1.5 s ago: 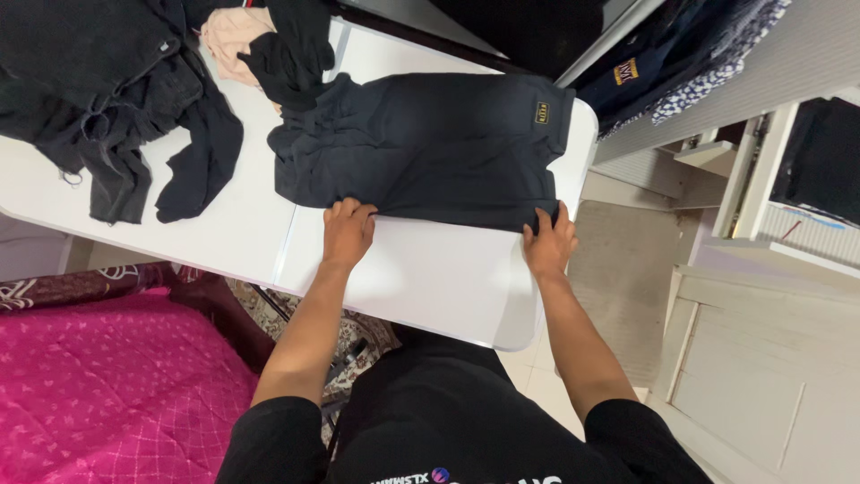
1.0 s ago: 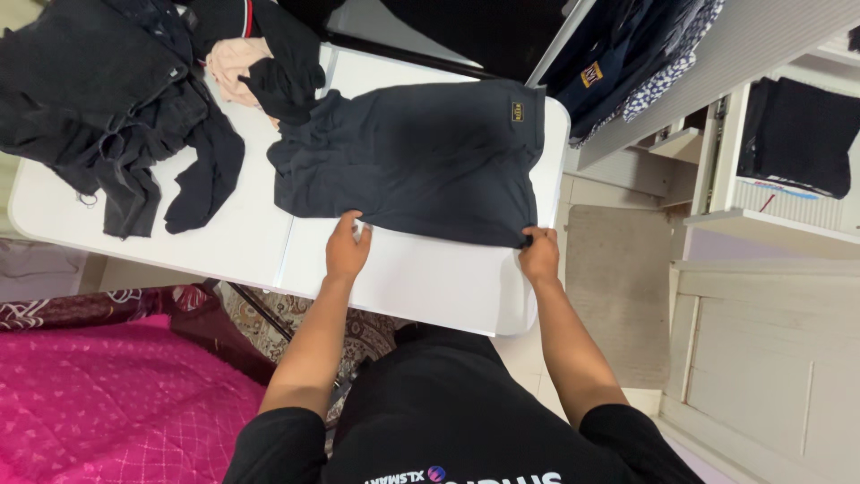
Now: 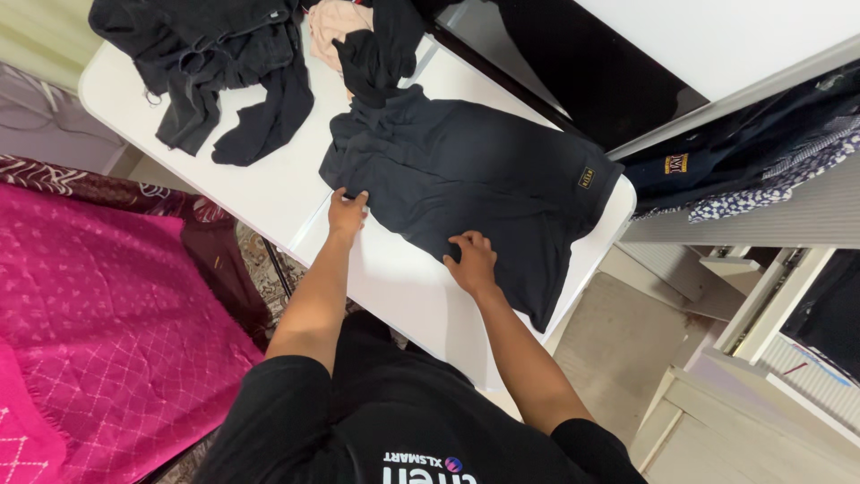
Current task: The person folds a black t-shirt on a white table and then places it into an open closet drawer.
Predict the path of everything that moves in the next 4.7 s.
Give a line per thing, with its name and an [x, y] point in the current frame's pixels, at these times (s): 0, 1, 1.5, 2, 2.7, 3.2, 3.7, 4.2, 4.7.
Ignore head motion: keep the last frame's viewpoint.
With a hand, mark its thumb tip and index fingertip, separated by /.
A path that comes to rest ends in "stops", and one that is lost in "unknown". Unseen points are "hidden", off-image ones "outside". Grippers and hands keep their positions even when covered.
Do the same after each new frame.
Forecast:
black t-shirt with yellow label: [464, 191] [455, 179] [455, 176] [450, 188] [437, 198] [437, 208] [450, 223] [448, 224] [439, 211]
left hand: [366, 195]/[346, 191] [362, 139]/[359, 129] [363, 184]/[361, 179] [314, 199]/[314, 176] [324, 233]/[327, 225] [338, 258]/[346, 250] [378, 291]/[380, 266] [372, 288]/[370, 265] [344, 256]/[339, 236]
right hand: [446, 260]/[452, 241] [465, 243]/[473, 238] [466, 257]/[469, 240] [465, 283]/[469, 265] [480, 321]/[489, 304] [501, 342]/[500, 329] [503, 334]/[506, 329] [503, 338]/[508, 327] [427, 261]/[428, 245]

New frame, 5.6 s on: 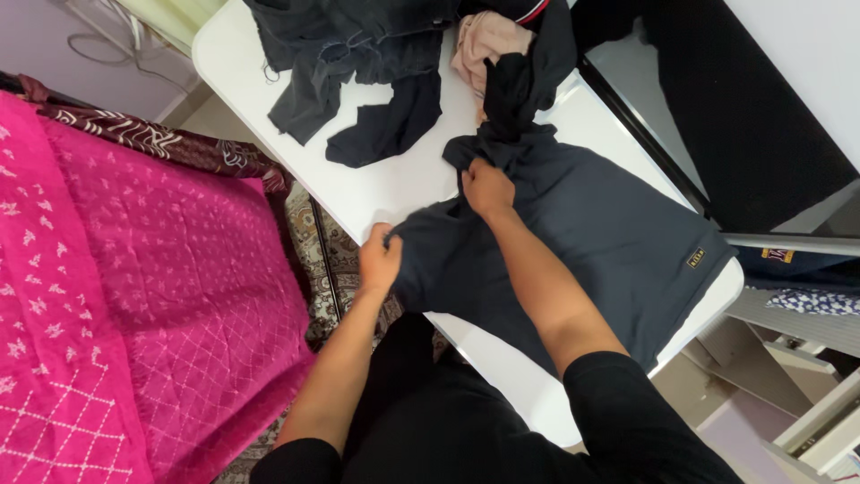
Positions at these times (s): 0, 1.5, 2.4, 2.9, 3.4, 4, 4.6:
black t-shirt with yellow label: [558, 242] [523, 245] [542, 260] [540, 254] [539, 257] [549, 257] [542, 249]
left hand: [395, 237]/[390, 228] [415, 204]/[418, 192] [510, 191]/[505, 160] [489, 182]/[495, 159] [495, 185]/[513, 169] [486, 157]/[489, 147] [497, 191]/[500, 154]
right hand: [463, 174]/[472, 174] [516, 131]/[517, 121] [590, 114]/[610, 96] [541, 158]/[546, 150] [526, 185]/[521, 151] [627, 132]/[626, 137] [544, 173]/[557, 142]

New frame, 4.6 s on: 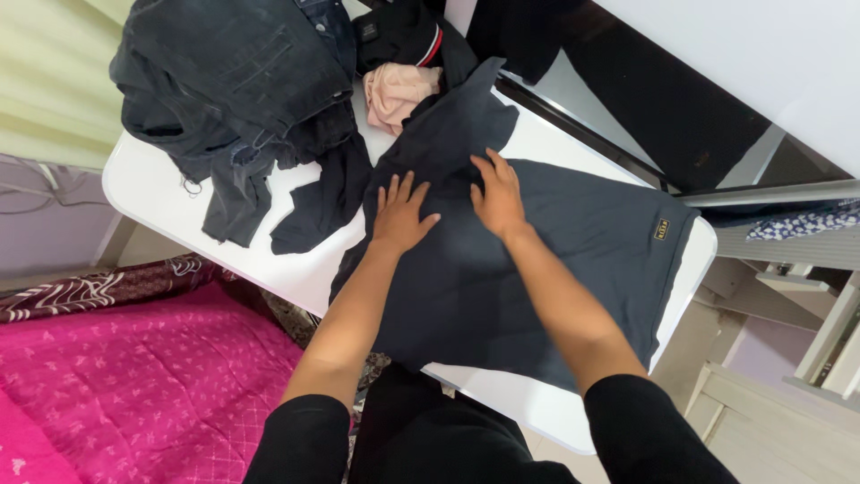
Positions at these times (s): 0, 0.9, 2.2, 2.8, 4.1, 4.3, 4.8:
black t-shirt with yellow label: [497, 262] [506, 307] [540, 356] [533, 346] [507, 361] [492, 343] [490, 323]
left hand: [435, 219]/[425, 182] [513, 375]/[512, 333] [570, 476]/[572, 455] [504, 430]/[511, 425] [368, 425]/[358, 412] [334, 403]/[302, 384] [334, 384]/[330, 369]
right hand: [472, 188]/[473, 156] [564, 372]/[586, 344] [655, 465]/[665, 449] [658, 469]/[661, 455] [470, 464]/[466, 446] [421, 458]/[418, 443] [391, 435]/[367, 426]

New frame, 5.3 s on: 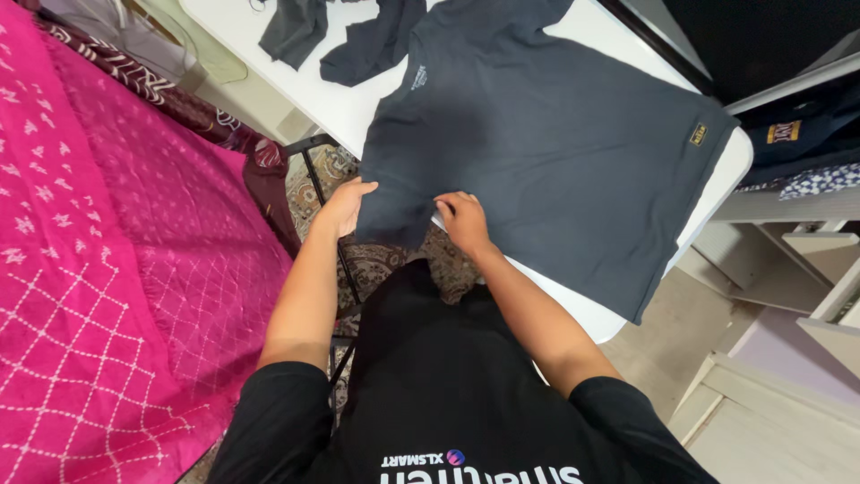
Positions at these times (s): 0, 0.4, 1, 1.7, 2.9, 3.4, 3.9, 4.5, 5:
black t-shirt with yellow label: [531, 151] [532, 151] [534, 150] [535, 153] [539, 146] [542, 143] [539, 156] [557, 169] [566, 166]
left hand: [375, 186]/[382, 177] [396, 184]/[391, 167] [407, 200]/[401, 165] [386, 187]/[405, 169] [402, 171]/[395, 142] [398, 183]/[398, 146] [429, 217]/[441, 205] [429, 217]/[437, 209] [437, 207]/[440, 203]
right hand: [439, 205]/[436, 200] [423, 229]/[428, 197] [429, 197]/[430, 198] [440, 198]/[439, 194] [464, 177]/[472, 156] [472, 193]/[477, 172] [559, 271]/[569, 257] [598, 317]/[603, 307] [625, 310]/[624, 305]

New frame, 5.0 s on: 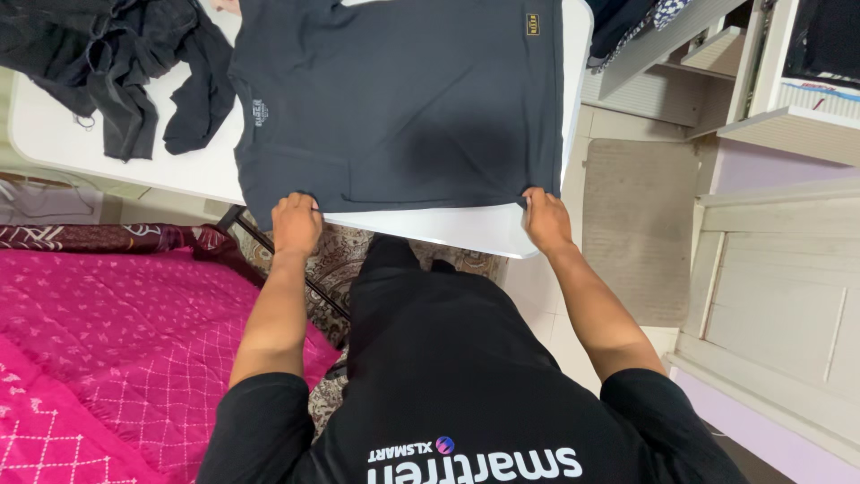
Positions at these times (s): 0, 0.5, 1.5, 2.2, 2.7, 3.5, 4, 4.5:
black t-shirt with yellow label: [396, 105] [399, 111] [396, 84] stops
left hand: [313, 211]/[314, 205] [303, 210]/[311, 202] [314, 137]/[317, 132] [356, 132]/[350, 124] [389, 157]/[387, 132] [399, 181]/[397, 153] [328, 177]/[320, 165] [274, 174]/[259, 166]
right hand: [529, 199]/[528, 195] [536, 213]/[526, 199] [539, 141]/[538, 135] [549, 114]/[549, 107] [537, 159]/[553, 133] [565, 174]/[575, 163] [477, 163]/[479, 147] [399, 176]/[397, 161]

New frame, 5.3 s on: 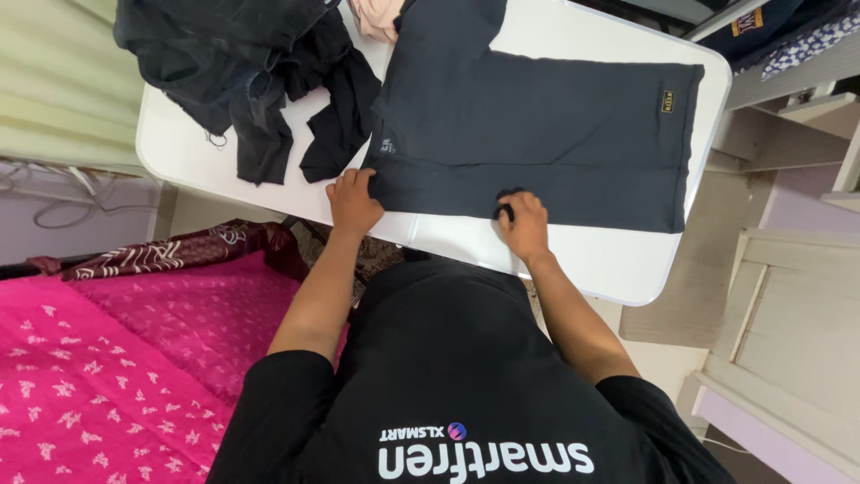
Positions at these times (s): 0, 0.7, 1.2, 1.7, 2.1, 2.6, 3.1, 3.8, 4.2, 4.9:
black t-shirt with yellow label: [517, 137] [522, 124] [509, 133] [511, 131] [513, 141] [509, 158] [518, 161] [518, 137] [494, 111] [479, 95]
left hand: [369, 203]/[372, 173] [434, 187]/[440, 162] [504, 203]/[503, 175] [505, 208]/[501, 175] [470, 204]/[449, 165] [462, 215]/[446, 176] [453, 203]/[443, 174] [482, 147]/[474, 122] [443, 38]/[436, 15] [414, 3]/outside
right hand: [503, 216]/[502, 204] [541, 200]/[568, 178] [532, 198]/[548, 169] [615, 193]/[645, 170] [616, 214]/[646, 194] [608, 238]/[640, 221] [605, 223]/[635, 197] [534, 150]/[550, 118] [499, 47]/[508, 23] outside

